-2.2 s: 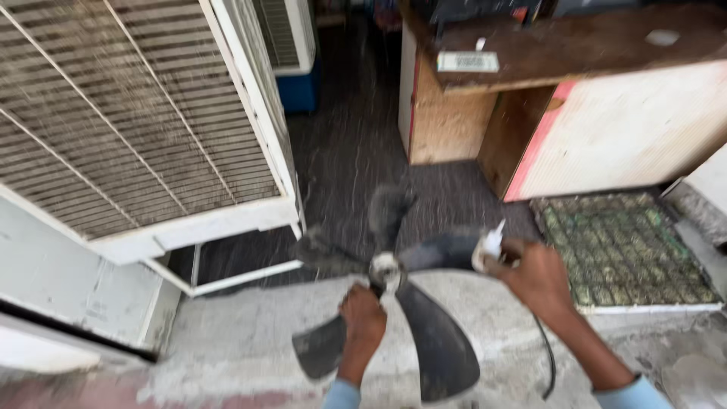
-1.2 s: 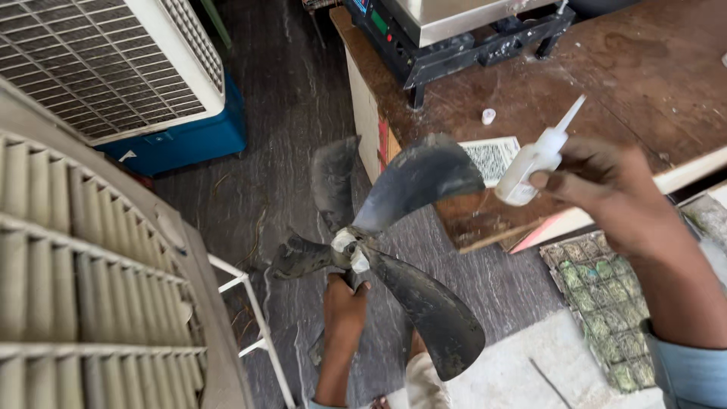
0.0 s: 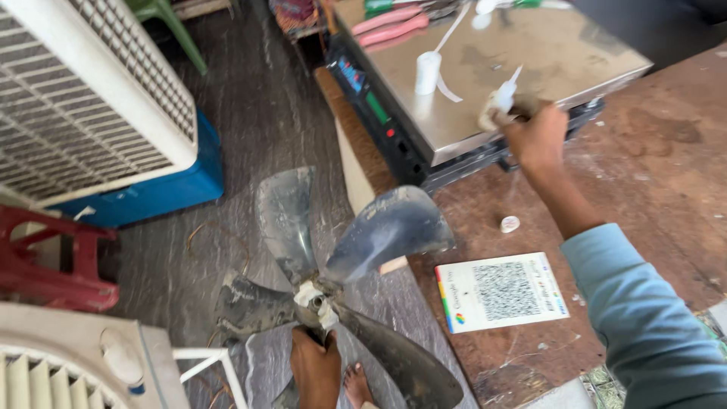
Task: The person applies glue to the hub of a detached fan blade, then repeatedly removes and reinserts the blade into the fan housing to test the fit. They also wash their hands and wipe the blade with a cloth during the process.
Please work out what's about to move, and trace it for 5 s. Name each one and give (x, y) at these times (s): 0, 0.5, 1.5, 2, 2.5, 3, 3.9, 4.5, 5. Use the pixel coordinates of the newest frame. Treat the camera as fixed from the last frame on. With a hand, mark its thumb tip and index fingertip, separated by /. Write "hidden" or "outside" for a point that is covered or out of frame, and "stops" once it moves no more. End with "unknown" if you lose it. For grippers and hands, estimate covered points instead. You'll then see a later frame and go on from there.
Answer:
black five-blade fan propeller: (317, 302) (312, 303) (289, 281) (209, 232) (130, 193) (19, 220) outside outside outside
left hand: (332, 332)/(310, 331) (326, 336)/(305, 334) (304, 311)/(282, 308) (238, 253)/(212, 262) (163, 208)/(140, 221) (68, 227)/(43, 242) outside outside outside
right hand: (496, 110)/(506, 99) (493, 114)/(506, 94) (384, 241)/(399, 187) (269, 255)/(278, 220) (204, 189)/(211, 196) (98, 187)/(101, 199) outside outside outside

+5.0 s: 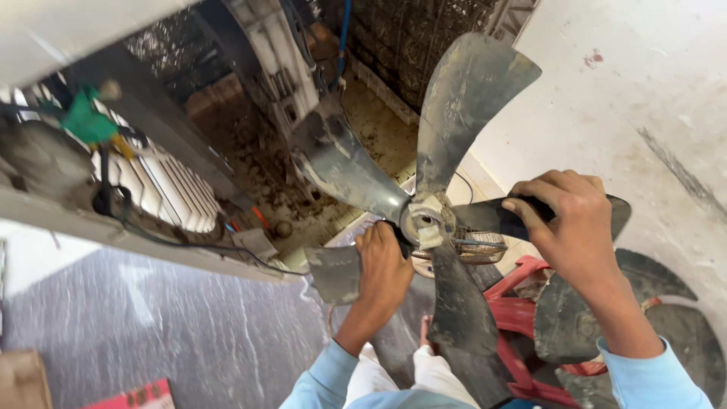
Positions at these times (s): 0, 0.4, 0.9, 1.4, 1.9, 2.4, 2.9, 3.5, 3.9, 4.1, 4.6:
black five-blade fan propeller: (426, 220) (441, 221) (421, 218) (406, 216) (404, 219) (410, 224) (426, 236) (438, 234) (436, 232) (438, 232) (460, 236)
left hand: (405, 251)/(393, 233) (430, 256)/(412, 244) (411, 250)/(390, 237) (400, 249)/(381, 239) (382, 253)/(372, 235) (386, 264)/(379, 248) (411, 271)/(397, 255) (419, 270)/(409, 252) (433, 264)/(407, 243) (433, 261)/(409, 246) (448, 267)/(431, 253)
right hand: (507, 201)/(518, 190) (519, 192)/(528, 179) (498, 186)/(506, 174) (476, 184)/(484, 171) (471, 189)/(479, 180) (483, 201)/(489, 194) (497, 210)/(501, 200) (504, 214)/(507, 205) (502, 246)/(512, 210) (478, 302)/(479, 277) (497, 325)/(476, 306)

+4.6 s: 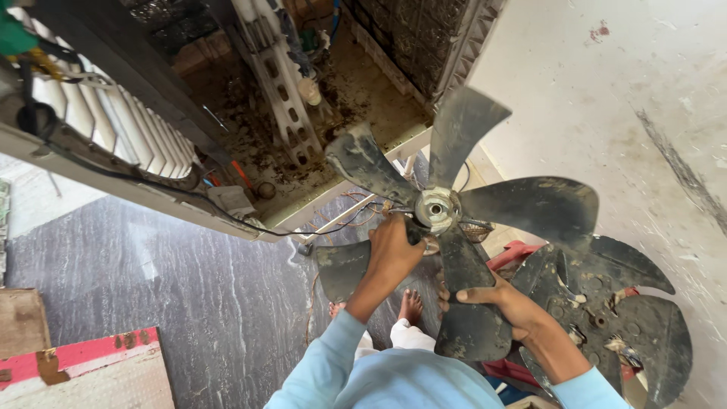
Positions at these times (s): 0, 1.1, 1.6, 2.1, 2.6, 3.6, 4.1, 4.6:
black five-blade fan propeller: (436, 209) (478, 213) (435, 215) (437, 232) (370, 310) (71, 161) (12, 51) outside
left hand: (423, 240)/(408, 225) (457, 272)/(434, 239) (451, 273)/(433, 222) (424, 291)/(405, 249) (306, 317)/(282, 299) (93, 208)/(83, 194) (52, 98)/(42, 84) outside
right hand: (459, 298)/(443, 279) (527, 296)/(496, 284) (473, 306)/(468, 273) (498, 310)/(485, 277) (452, 350)/(437, 327) (131, 203)/(127, 196) (42, 89)/(62, 89) outside

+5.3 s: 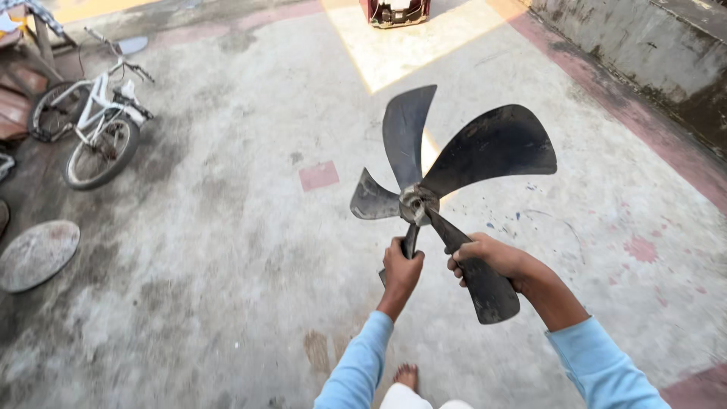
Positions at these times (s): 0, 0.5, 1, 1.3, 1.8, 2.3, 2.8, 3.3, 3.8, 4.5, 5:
black five-blade fan propeller: (417, 204) (451, 72) (433, 16) outside outside outside outside outside outside outside outside
left hand: (421, 248)/(406, 238) (444, 116)/(434, 115) (427, 57)/(420, 58) (433, 30)/(427, 31) outside outside outside outside outside outside outside
right hand: (451, 255)/(446, 258) (476, 97)/(468, 106) (448, 23)/(445, 31) outside/(450, 2) outside outside outside outside outside outside outside

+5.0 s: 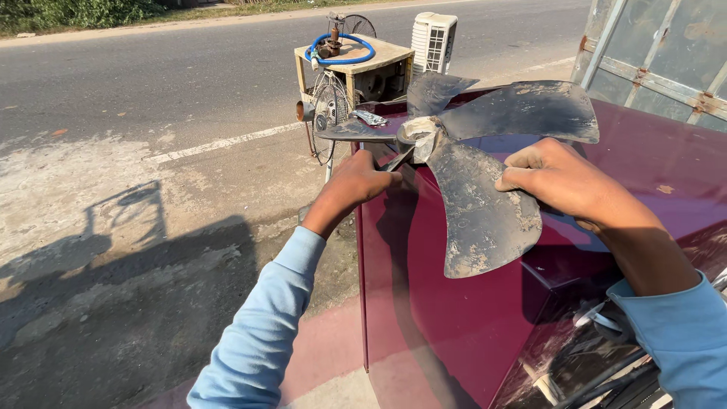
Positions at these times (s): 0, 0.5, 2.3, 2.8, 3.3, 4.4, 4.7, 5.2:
black five-blade fan propeller: (423, 139) (437, 137) (707, 234) hidden hidden hidden hidden hidden
left hand: (399, 181)/(373, 182) (412, 164)/(387, 156) outside unknown
right hand: (502, 180)/(520, 197) (511, 178)/(531, 195) outside unknown

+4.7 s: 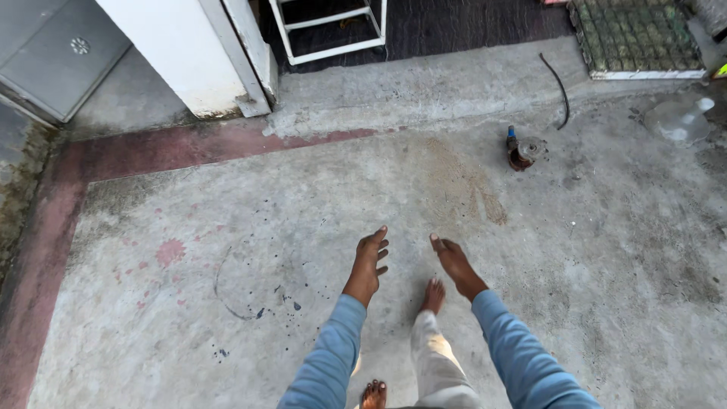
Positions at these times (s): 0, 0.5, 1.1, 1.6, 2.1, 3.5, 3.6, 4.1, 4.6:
left hand: (387, 218)/(381, 227) (443, 74)/(434, 94) outside outside outside outside outside outside outside
right hand: (427, 223)/(430, 232) (495, 66)/(491, 79) outside outside outside outside outside outside outside

